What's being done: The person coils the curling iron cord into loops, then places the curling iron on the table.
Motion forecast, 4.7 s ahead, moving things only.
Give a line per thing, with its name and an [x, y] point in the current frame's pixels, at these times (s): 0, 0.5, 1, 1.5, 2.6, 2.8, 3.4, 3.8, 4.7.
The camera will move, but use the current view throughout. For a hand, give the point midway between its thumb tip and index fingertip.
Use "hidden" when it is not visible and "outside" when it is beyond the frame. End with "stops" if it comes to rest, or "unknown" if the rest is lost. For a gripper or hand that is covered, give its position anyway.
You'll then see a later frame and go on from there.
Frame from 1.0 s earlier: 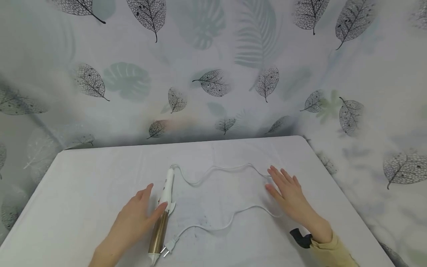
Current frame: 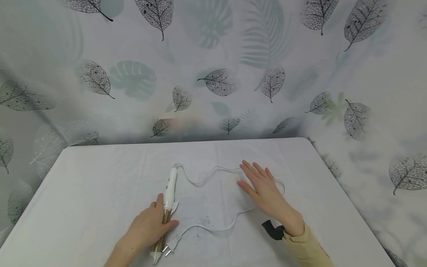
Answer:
white and gold curling iron with cord: [167, 207] [169, 205] [170, 198] [173, 194] [197, 224] [197, 225] [191, 216] [185, 207] [179, 197]
left hand: [171, 209] [170, 206] [171, 197] [174, 192] [201, 226] [201, 227] [187, 228] [182, 219] [176, 207]
right hand: [241, 175] [232, 178] [225, 184] [226, 188] [221, 203] [222, 199] [231, 187] stops

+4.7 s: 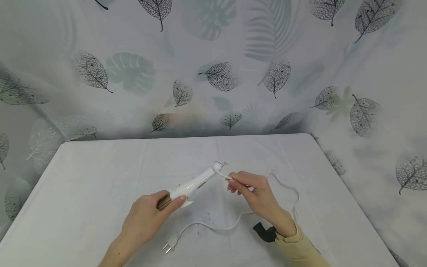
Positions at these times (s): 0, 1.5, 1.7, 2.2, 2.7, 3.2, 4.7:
white and gold curling iron with cord: [177, 196] [188, 219] [189, 221] [189, 225] [189, 226] [188, 225] [174, 198]
left hand: [175, 205] [185, 230] [191, 232] [187, 235] [182, 235] [183, 235] [172, 209]

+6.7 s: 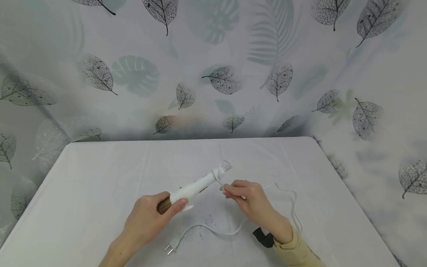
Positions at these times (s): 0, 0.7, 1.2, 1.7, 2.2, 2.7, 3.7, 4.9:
white and gold curling iron with cord: [177, 199] [186, 211] [187, 219] [189, 226] [190, 227] [191, 222] [178, 202] [171, 192]
left hand: [175, 208] [180, 222] [182, 229] [184, 235] [185, 239] [187, 234] [180, 212] [171, 203]
right hand: [226, 193] [228, 190] [231, 193] [232, 192] [235, 191] [233, 192] [227, 195] [226, 192]

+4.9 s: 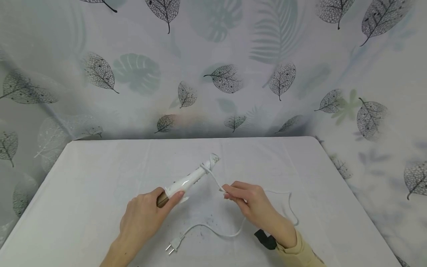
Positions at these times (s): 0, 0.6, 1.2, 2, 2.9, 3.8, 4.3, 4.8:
white and gold curling iron with cord: [172, 191] [180, 197] [191, 217] [194, 227] [189, 218] [178, 202] [172, 195] [175, 197]
left hand: [172, 202] [179, 209] [187, 226] [189, 237] [187, 229] [179, 212] [172, 206] [175, 208]
right hand: [228, 192] [226, 199] [231, 194] [237, 189] [235, 192] [227, 200] stops

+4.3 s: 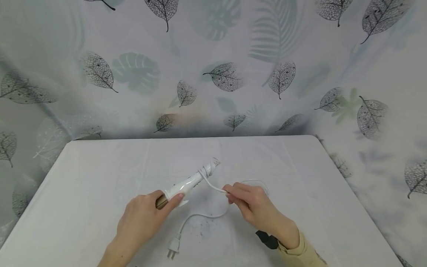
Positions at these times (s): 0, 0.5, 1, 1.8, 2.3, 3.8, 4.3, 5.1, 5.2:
white and gold curling iron with cord: [171, 194] [174, 196] [176, 197] [188, 220] [193, 228] [187, 212] [178, 199] [175, 194] [175, 194]
left hand: [171, 205] [174, 207] [176, 209] [186, 230] [192, 239] [186, 222] [179, 209] [175, 204] [175, 204]

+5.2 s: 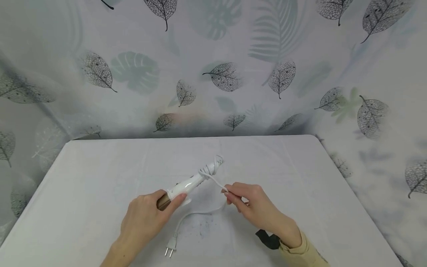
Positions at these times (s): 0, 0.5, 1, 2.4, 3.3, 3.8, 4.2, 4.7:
white and gold curling iron with cord: [174, 194] [174, 195] [182, 203] [191, 229] [189, 222] [186, 215] [180, 211] [175, 201]
left hand: [174, 205] [173, 206] [184, 213] [187, 239] [185, 232] [185, 226] [179, 222] [175, 213]
right hand: [225, 197] [224, 200] [224, 202] [229, 202] [226, 204] [222, 208] [223, 205] [225, 201]

